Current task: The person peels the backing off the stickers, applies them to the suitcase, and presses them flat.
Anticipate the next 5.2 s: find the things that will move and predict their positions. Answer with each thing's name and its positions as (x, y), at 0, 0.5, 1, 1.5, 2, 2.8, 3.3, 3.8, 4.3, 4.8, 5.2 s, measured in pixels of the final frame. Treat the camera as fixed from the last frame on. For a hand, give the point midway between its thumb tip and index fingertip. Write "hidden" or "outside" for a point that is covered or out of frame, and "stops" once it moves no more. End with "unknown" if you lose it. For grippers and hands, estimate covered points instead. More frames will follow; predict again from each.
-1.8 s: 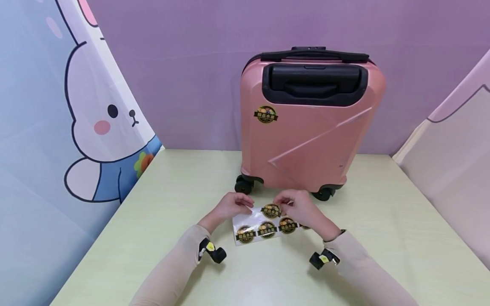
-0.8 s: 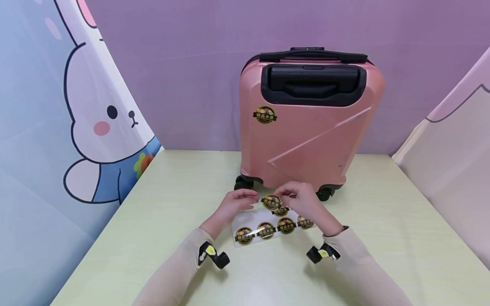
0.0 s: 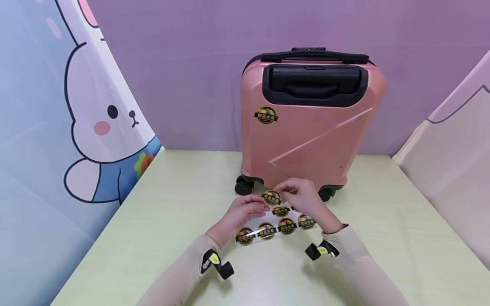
round black and gold sticker: (271, 198) (271, 199) (273, 193) (275, 184) (278, 173) (280, 156) (285, 144) (289, 133) (292, 125) (293, 122) (294, 121)
left hand: (263, 204) (263, 204) (264, 200) (267, 194) (268, 183) (269, 167) (272, 155) (277, 145) (281, 138) (284, 134) (285, 132)
right hand: (275, 192) (275, 193) (278, 188) (283, 178) (287, 165) (291, 147) (296, 135) (300, 125) (303, 118) stops

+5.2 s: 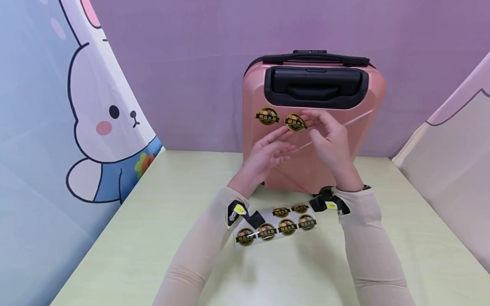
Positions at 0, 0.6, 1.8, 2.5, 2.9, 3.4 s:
left hand: (286, 134) (286, 133) (285, 133) (285, 134) (280, 137) (275, 140)
right hand: (306, 118) (306, 120) (316, 122) (308, 125) (306, 124) (301, 116)

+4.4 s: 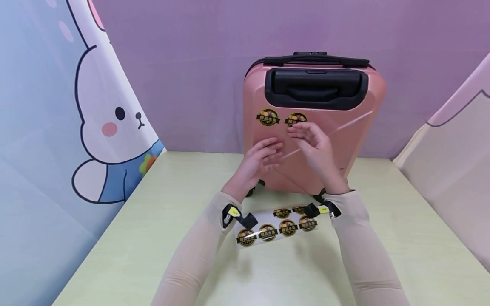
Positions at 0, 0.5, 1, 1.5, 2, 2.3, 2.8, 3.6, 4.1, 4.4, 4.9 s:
left hand: (275, 144) (273, 145) (271, 148) (266, 153) (262, 164) (263, 175) (265, 187) (267, 199) (268, 206) (267, 211) (266, 213)
right hand: (293, 132) (301, 135) (303, 136) (301, 145) (299, 162) (298, 169) (294, 182) (289, 197) (287, 203) (287, 204) (284, 208)

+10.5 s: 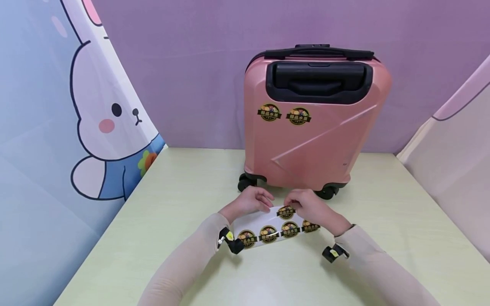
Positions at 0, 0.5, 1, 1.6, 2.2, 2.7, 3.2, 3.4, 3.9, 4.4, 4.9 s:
round black and gold sticker: (286, 212) (286, 213) (288, 213) (288, 212) (288, 209) (288, 206) (289, 204) (289, 203) (289, 197) (287, 193) (286, 191)
left hand: (270, 206) (270, 207) (269, 205) (267, 205) (264, 205) (262, 205) (264, 203) (266, 202) (271, 201) (275, 200) (276, 197)
right hand: (287, 206) (287, 208) (289, 207) (289, 206) (288, 202) (289, 199) (290, 197) (291, 196) (290, 191) (292, 188) (290, 185)

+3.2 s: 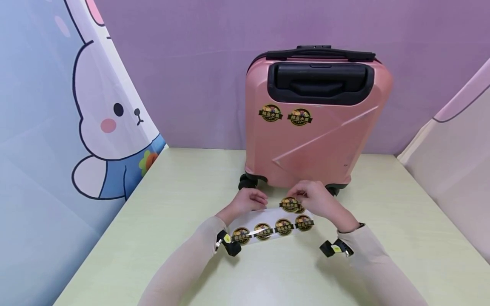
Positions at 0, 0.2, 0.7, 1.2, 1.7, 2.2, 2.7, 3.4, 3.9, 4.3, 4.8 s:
round black and gold sticker: (290, 204) (290, 203) (290, 197) (288, 194) (287, 192) (286, 190) (286, 185) (286, 177) (286, 172) (284, 168) (282, 161)
left hand: (265, 204) (267, 202) (272, 201) (276, 200) (277, 197) (277, 195) (276, 191) (277, 184) (276, 180) (275, 177) (272, 172)
right hand: (291, 198) (291, 196) (291, 192) (292, 188) (291, 185) (290, 183) (291, 178) (294, 168) (293, 163) (293, 158) (291, 153)

